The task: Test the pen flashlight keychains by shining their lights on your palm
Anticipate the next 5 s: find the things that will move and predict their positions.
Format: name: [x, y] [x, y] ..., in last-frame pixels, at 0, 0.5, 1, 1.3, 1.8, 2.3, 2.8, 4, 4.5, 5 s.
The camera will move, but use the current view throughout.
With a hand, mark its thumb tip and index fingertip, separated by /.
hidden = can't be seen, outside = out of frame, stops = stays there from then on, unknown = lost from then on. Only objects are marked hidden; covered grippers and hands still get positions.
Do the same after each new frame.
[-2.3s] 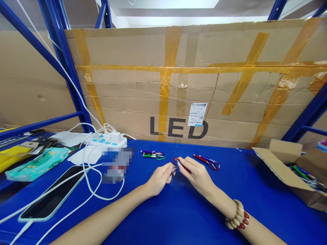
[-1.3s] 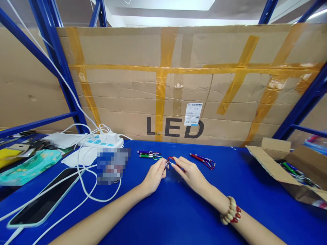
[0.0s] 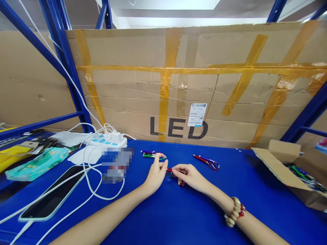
left hand: [168, 160]/[166, 159] [164, 158]/[164, 157] [161, 155]/[166, 159] [162, 156]/[166, 159] [163, 157]/[166, 160] stops
right hand: [171, 170]/[170, 174] [171, 173]/[167, 178] [170, 173]/[166, 175] [169, 175]/[167, 179] [169, 173]/[167, 179] [169, 175]/[166, 178] [168, 177]/[165, 178] [168, 177]/[166, 180] [169, 176]/[164, 176] [174, 172]/[169, 173]

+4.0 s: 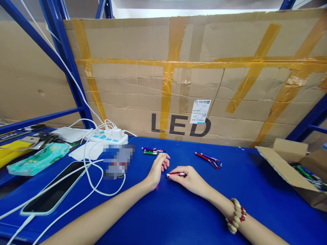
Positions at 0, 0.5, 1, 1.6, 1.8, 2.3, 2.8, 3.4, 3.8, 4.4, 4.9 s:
red pen flashlight keychain: [176, 174] [176, 174] [177, 171] [201, 158] [200, 156] [204, 158] stops
green pen flashlight keychain: [150, 152] [150, 152] [150, 152] [150, 152] [150, 152] [151, 153] [154, 155] [169, 160] stops
left hand: [166, 156]/[169, 158] [166, 156]/[169, 159] [164, 156]/[166, 157] [166, 165]/[168, 163] [168, 168]/[168, 162] [166, 167]/[159, 154] [165, 166]/[159, 153] [173, 178]/[175, 171] [174, 177]/[175, 169] [171, 178]/[173, 169] [170, 179]/[173, 167]
right hand: [169, 175]/[167, 177] [170, 174]/[165, 174] [175, 169]/[170, 171] [203, 159]/[197, 156] [206, 158]/[198, 156] [188, 161]/[184, 160] [177, 163]/[173, 165] [173, 166]/[169, 167] [172, 169]/[168, 171] [170, 174]/[168, 171] [170, 176]/[168, 173]

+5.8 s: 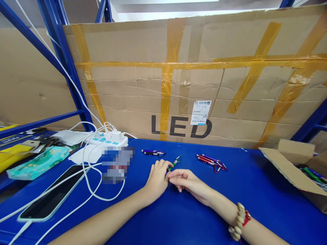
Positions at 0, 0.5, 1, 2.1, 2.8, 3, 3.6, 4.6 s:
green pen flashlight keychain: [171, 167] [172, 169] [171, 172] [175, 169] [199, 216] [196, 211] [178, 176] [175, 178]
left hand: [167, 174]/[173, 170] [170, 172]/[175, 169] [169, 167]/[174, 170] [170, 161]/[171, 169] [200, 232]/[190, 214] [193, 223]/[187, 208] [179, 177]/[180, 179] [161, 162]/[163, 163]
right hand: [169, 180]/[166, 177] [169, 182]/[167, 178] [169, 180]/[165, 178] [176, 168]/[172, 168] [178, 166]/[174, 166] [178, 166]/[173, 166] [176, 165]/[176, 178] [169, 178]/[165, 173]

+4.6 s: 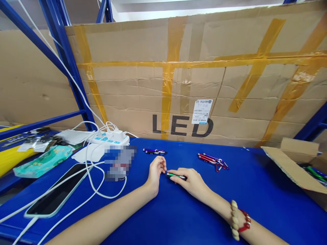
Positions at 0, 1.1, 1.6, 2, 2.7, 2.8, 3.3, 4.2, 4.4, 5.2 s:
left hand: [162, 161]/[165, 162] [168, 160]/[174, 166] [167, 159]/[173, 166] [168, 160]/[173, 166] [169, 160]/[174, 166] [168, 160]/[174, 166] [168, 159]/[173, 166] [165, 158]/[172, 165] stops
right hand: [171, 176]/[166, 172] [170, 177]/[167, 175] [171, 175]/[167, 177] [171, 177]/[166, 175] [170, 177]/[167, 176] [170, 176]/[167, 175] [171, 175]/[167, 178] [172, 170]/[176, 185] [169, 178]/[169, 180] [170, 175]/[165, 174]

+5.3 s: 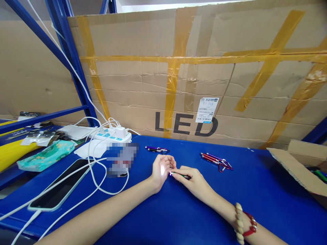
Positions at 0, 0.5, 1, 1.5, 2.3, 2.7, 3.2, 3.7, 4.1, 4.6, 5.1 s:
green pen flashlight keychain: [180, 175] [180, 175] [180, 175] [180, 173] [181, 173] [178, 176] [178, 177] [179, 177] [179, 178] [180, 172] [200, 161]
left hand: [167, 155]/[173, 161] [167, 156]/[172, 162] [168, 156]/[173, 162] [168, 156]/[173, 162] [167, 155]/[173, 162] [167, 156]/[173, 163] [170, 157]/[176, 165] [170, 158]/[176, 165] [170, 158]/[176, 165] [169, 158]/[173, 162] [162, 160]/[159, 149]
right hand: [173, 174]/[168, 171] [172, 176]/[169, 171] [172, 176]/[169, 171] [174, 172]/[169, 170] [175, 171]/[169, 173] [173, 175]/[168, 170] [173, 177]/[167, 173] [172, 177]/[168, 175] [172, 178]/[168, 176] [175, 171]/[170, 171] [201, 162]/[196, 160]

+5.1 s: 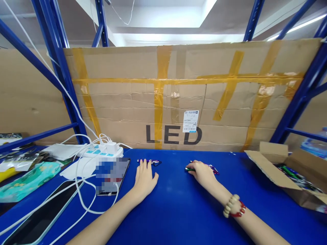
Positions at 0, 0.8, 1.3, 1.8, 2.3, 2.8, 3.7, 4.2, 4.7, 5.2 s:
green pen flashlight keychain: [190, 169] [200, 172] stops
black pen flashlight keychain: [150, 163] [165, 184] [168, 176] [175, 176] [177, 173] [178, 175] [177, 176] [177, 175] [176, 176] [176, 178]
left hand: [155, 172]/[152, 162] [171, 184]/[167, 184] [167, 172]/[166, 181] [172, 167]/[169, 175] [167, 163]/[173, 169] [160, 159]/[168, 164] [163, 160]/[169, 167] stops
right hand: [191, 171]/[187, 169] [170, 182]/[164, 178] [171, 175]/[170, 183] [170, 174]/[169, 176] [171, 173]/[166, 171] [171, 175]/[169, 176] [170, 176]/[168, 177] [171, 174]/[167, 175] [172, 173]/[167, 177] [169, 179]/[167, 176]

